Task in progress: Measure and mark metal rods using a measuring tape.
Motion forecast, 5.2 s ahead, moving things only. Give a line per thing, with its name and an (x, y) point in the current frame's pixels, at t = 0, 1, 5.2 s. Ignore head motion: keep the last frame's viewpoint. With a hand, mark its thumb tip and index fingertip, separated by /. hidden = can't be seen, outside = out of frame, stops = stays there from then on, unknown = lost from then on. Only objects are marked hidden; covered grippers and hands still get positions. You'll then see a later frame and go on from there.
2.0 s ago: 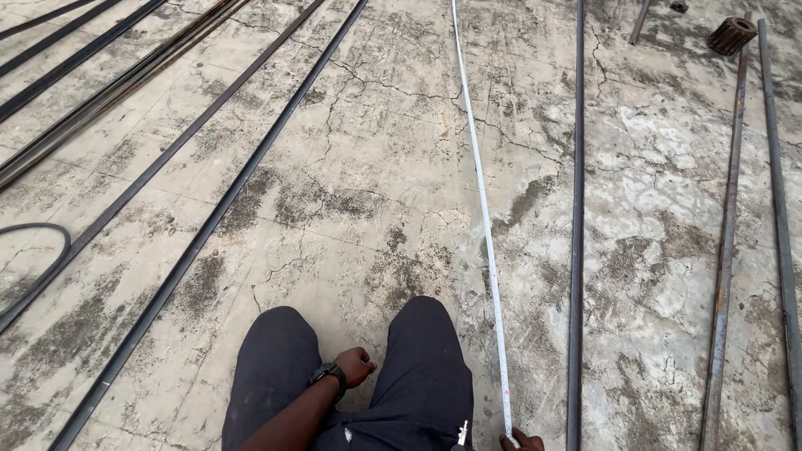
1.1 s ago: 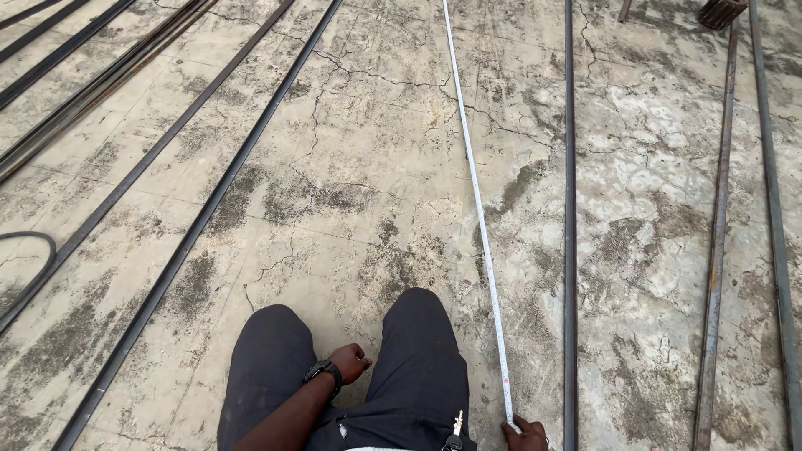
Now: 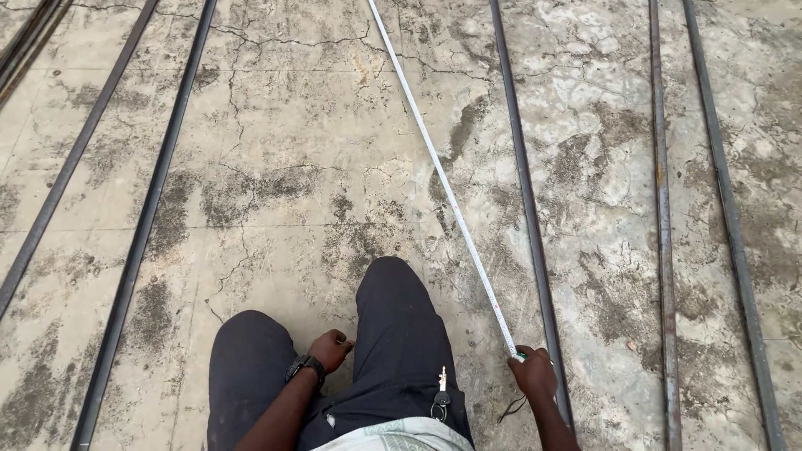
left hand: (352, 341)/(342, 339) (351, 344)/(341, 341) (281, 244)/(300, 254)

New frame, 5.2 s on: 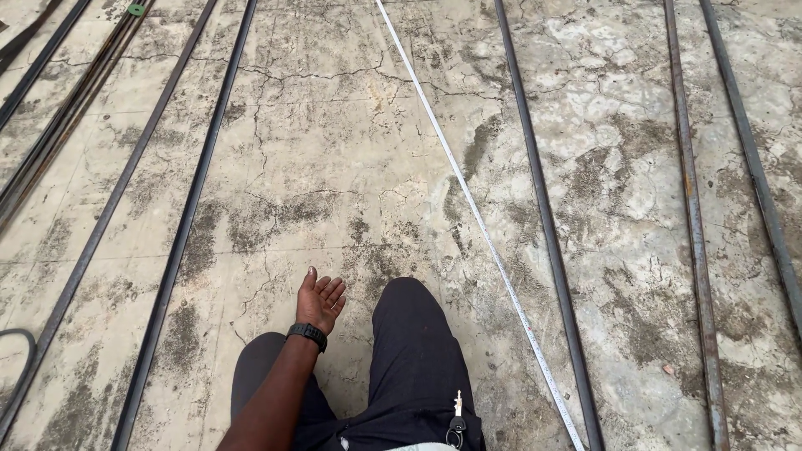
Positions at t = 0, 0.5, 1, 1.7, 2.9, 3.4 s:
white measuring tape with green-and-white case: hidden hidden (499, 278) (514, 301) (510, 276) (455, 264)
left hand: (311, 269)/(329, 278) (313, 297)/(328, 304) (309, 304)/(325, 311) (308, 320)/(320, 332) (316, 324)/(328, 334) (450, 358)/(453, 349)

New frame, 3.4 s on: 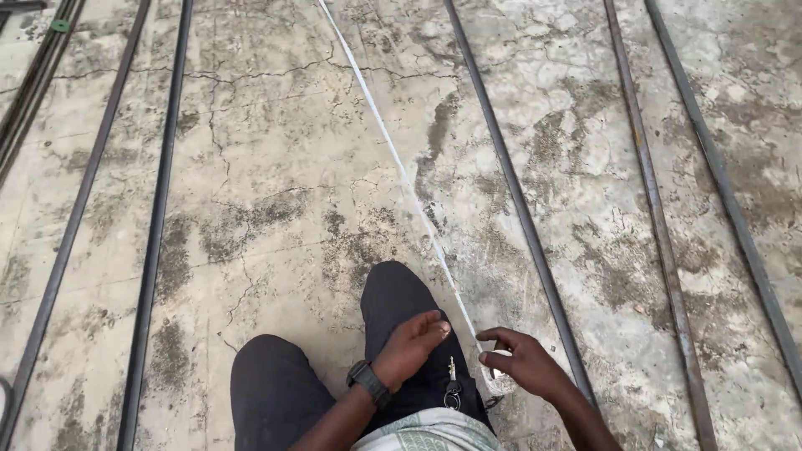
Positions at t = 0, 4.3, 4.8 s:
white measuring tape with green-and-white case: (432, 236) (171, 332) (169, 332)
left hand: (440, 323)/(442, 316) outside outside

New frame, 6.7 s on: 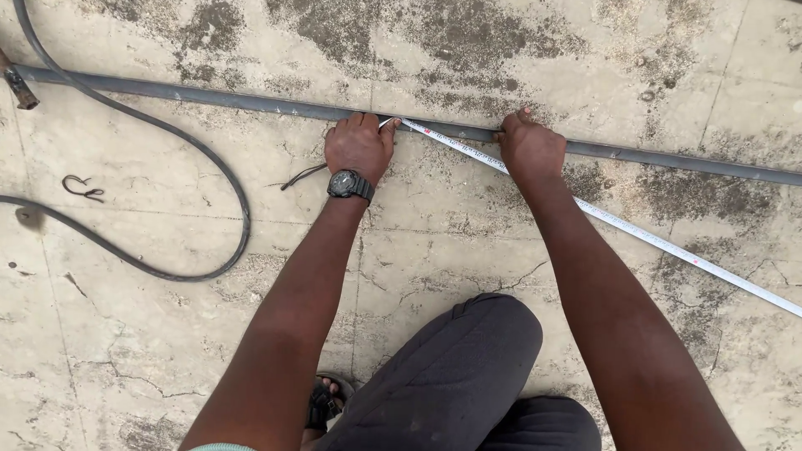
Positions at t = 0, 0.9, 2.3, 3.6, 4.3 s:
white measuring tape with green-and-white case: (595, 212) (619, 225) (628, 230) (554, 192) (604, 212)
right hand: (496, 135)/(513, 133) (502, 131)/(513, 132) (503, 139)/(517, 133) (508, 140)/(521, 136) (604, 409)/(619, 403)

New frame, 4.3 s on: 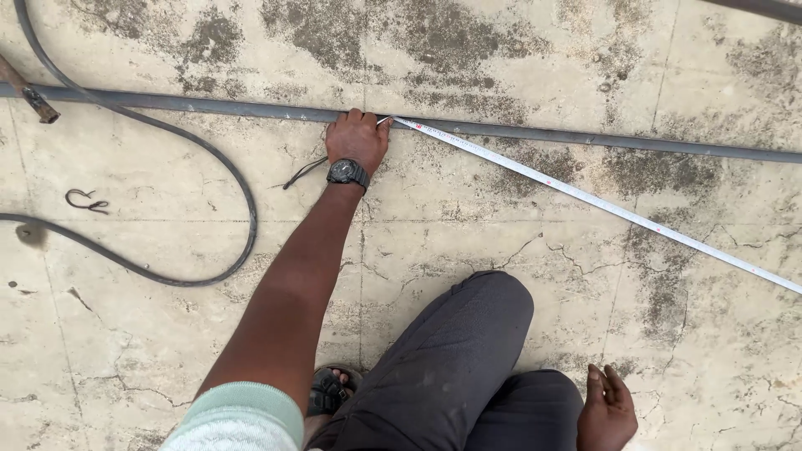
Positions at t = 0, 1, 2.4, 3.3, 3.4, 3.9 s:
white measuring tape with green-and-white case: (576, 193) outside outside outside outside outside
left hand: (388, 121)/(371, 127) (550, 441)/(538, 443) outside outside stops
right hand: (592, 373)/(605, 366) outside outside outside outside outside

